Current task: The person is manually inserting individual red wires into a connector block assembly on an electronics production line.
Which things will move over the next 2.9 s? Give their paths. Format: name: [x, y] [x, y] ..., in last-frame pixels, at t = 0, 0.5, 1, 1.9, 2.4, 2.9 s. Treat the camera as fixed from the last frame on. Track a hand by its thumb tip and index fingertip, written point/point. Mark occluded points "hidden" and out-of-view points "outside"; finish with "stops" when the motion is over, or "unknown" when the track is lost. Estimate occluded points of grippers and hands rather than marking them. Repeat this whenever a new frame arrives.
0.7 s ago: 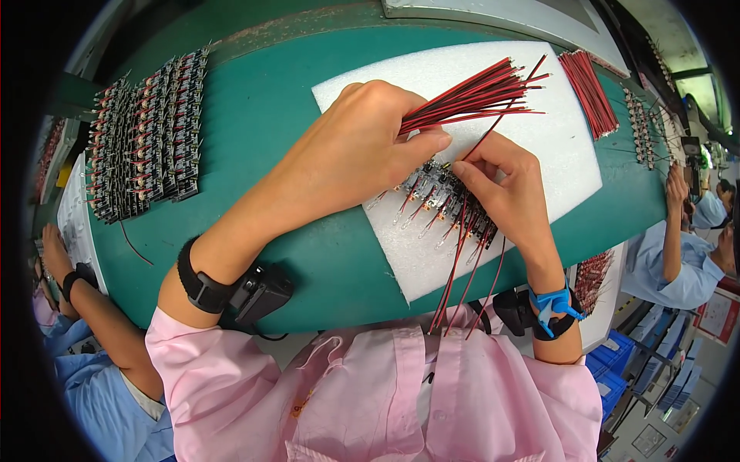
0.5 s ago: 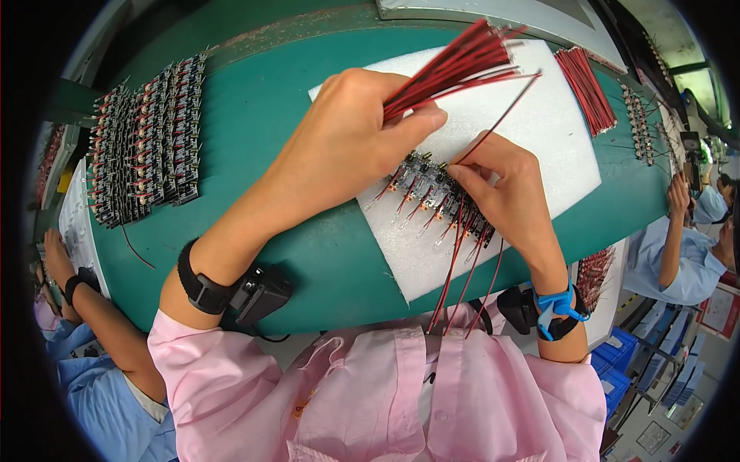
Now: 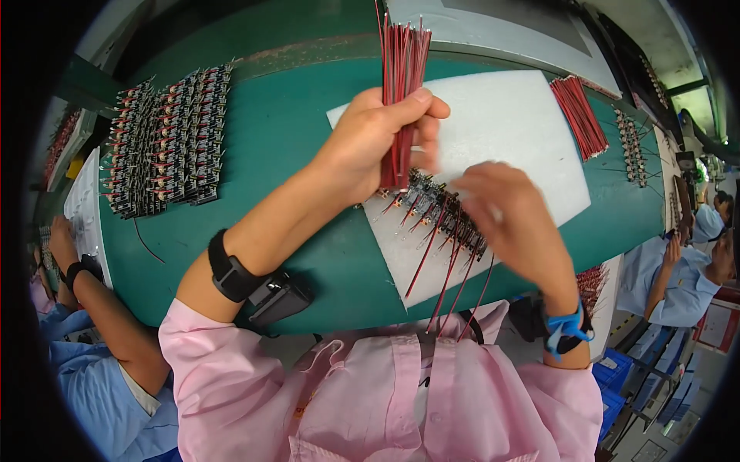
bundle of red and black wires: [400, 106] [422, 97] [420, 100] [434, 75] [463, 114] [454, 111]
single red wire: hidden hidden [447, 92] [527, 119] [551, 119] [532, 116]
left hand: [434, 86]/[449, 115] [448, 78]/[474, 102] [451, 89]/[454, 115] [470, 66]/[438, 102] [496, 138]/[472, 148] [485, 144]/[473, 166]
right hand: [477, 191]/[470, 178] [447, 124]/[446, 134] [454, 119]/[459, 135] [508, 136]/[508, 134] [519, 137]/[510, 138] [494, 147]/[490, 150]

